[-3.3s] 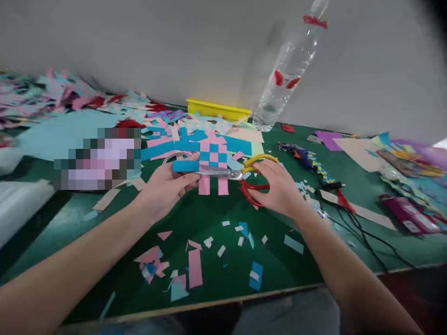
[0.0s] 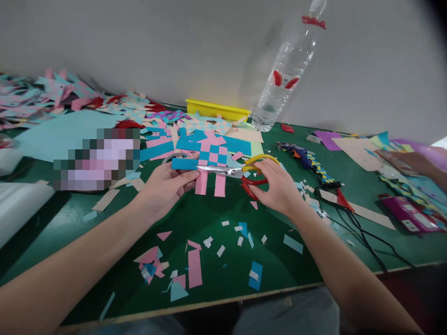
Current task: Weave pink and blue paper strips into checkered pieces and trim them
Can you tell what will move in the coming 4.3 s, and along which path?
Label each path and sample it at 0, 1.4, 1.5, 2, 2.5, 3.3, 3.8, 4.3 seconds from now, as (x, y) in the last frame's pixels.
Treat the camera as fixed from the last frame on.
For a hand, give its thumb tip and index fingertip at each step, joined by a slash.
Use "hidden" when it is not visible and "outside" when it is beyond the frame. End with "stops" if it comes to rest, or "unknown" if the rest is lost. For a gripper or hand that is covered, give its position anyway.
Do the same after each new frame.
pink and blue woven paper piece: (210, 163) (216, 173) (218, 177) (218, 166) (220, 175) stops
scissors with red and yellow handles: (243, 172) (258, 165) (262, 166) stops
left hand: (203, 172)/(200, 163) (204, 175)/(201, 169) (205, 177)/(201, 165) (184, 151)/(195, 154) (212, 178)/(211, 176) stops
right hand: (250, 184)/(249, 166) (248, 172)/(253, 151) (242, 170)/(243, 156) (224, 166)/(224, 163) (227, 176)/(227, 170) stops

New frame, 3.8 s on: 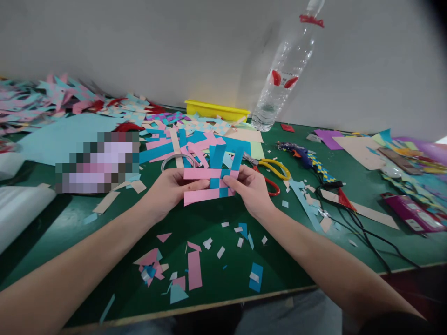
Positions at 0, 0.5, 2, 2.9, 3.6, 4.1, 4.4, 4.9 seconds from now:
pink and blue woven paper piece: (218, 179) (218, 179) (210, 183) (208, 175) (208, 178) stops
left hand: (209, 181)/(208, 180) (210, 181)/(210, 179) (204, 174)/(203, 178) (213, 183)/(212, 173) (214, 189)/(210, 175) (214, 189)/(209, 181) (213, 190)/(209, 184) (217, 192)/(211, 185)
right hand: (225, 179)/(226, 175) (225, 180)/(227, 174) (235, 168)/(232, 156) (226, 178)/(221, 177) (221, 185)/(217, 185) (220, 186)/(217, 186) stops

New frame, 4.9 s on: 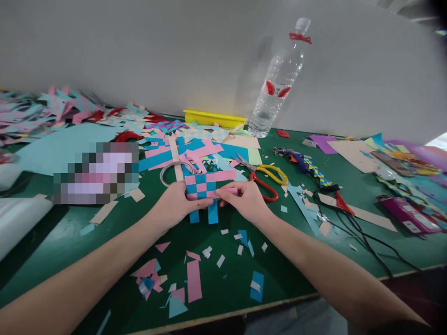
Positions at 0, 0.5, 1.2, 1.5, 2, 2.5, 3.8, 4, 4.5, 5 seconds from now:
left hand: (215, 199)/(210, 192) (216, 197)/(210, 199) (216, 200)/(210, 203) (216, 199)/(210, 203) (213, 194)/(207, 200) (214, 196)/(206, 203) (217, 205)/(212, 202) (217, 203)/(213, 200) (218, 201)/(211, 199) (217, 197)/(214, 193)

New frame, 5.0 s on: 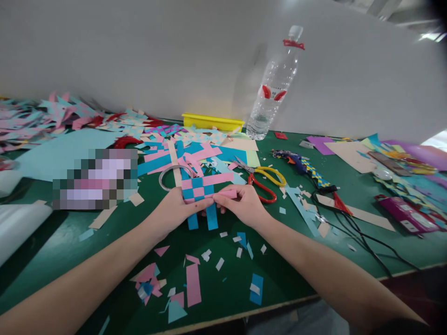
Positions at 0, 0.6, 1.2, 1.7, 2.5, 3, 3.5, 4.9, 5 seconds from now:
pink and blue woven paper piece: (203, 191) (201, 191) (204, 188) (202, 190) (203, 192) (212, 188) (207, 202) (196, 182) (196, 182)
scissors with red and yellow handles: (254, 173) (254, 173) (254, 173) (254, 173) (254, 173) (254, 173) (254, 173) (249, 170) (243, 179)
left hand: (215, 200)/(212, 196) (213, 196)/(208, 198) (209, 195)/(209, 196) (212, 197)/(209, 198) (211, 196)/(209, 200) (191, 174)/(196, 183) (202, 190)/(207, 196) (182, 176)/(188, 174) (182, 176)/(187, 175)
right hand: (215, 200)/(214, 202) (215, 198)/(214, 202) (218, 195)/(219, 199) (216, 199)/(217, 204) (214, 200)/(213, 196) (231, 192)/(226, 191) (227, 202)/(223, 206) (248, 185)/(257, 165) (245, 191)/(251, 168)

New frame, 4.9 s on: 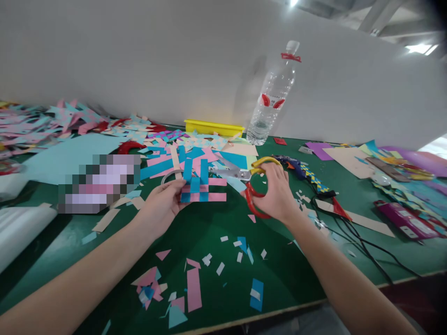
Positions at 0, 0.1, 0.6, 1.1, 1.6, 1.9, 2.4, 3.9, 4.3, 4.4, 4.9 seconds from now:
pink and blue woven paper piece: (198, 187) (198, 187) (199, 188) (207, 192) (207, 193) (212, 196) (212, 197) (207, 194) (205, 195) stops
scissors with red and yellow handles: (249, 176) (243, 184) (247, 180) (245, 182) (244, 182) (242, 184) (241, 187) (249, 178) (269, 168) (268, 167) (248, 180)
left hand: (184, 181)/(190, 179) (185, 180)/(189, 179) (187, 181)/(191, 180) (195, 186)/(196, 185) (194, 187)/(195, 183) (198, 191)/(202, 187) (203, 192)/(206, 189) (196, 189)/(197, 185) (195, 186)/(197, 185) (194, 186)/(197, 185) (193, 184)/(194, 183)
right hand: (248, 190)/(257, 170) (245, 196)/(251, 174) (249, 190)/(254, 170) (249, 191)/(251, 172) (247, 191)/(252, 173) (245, 193)/(249, 174) (243, 194)/(247, 177) (243, 193)/(253, 174) (261, 172)/(253, 176) (266, 168)/(255, 181) (244, 195)/(251, 178)

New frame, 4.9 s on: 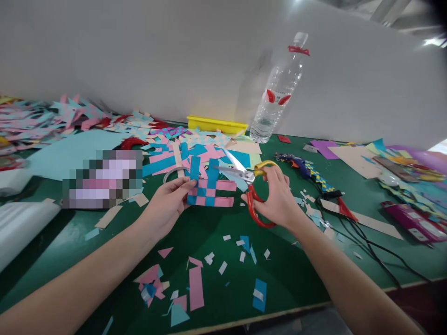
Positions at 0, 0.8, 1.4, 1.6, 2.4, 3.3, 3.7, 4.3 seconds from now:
scissors with red and yellow handles: (253, 178) (245, 185) (244, 186) (244, 186) (245, 184) (247, 182) stops

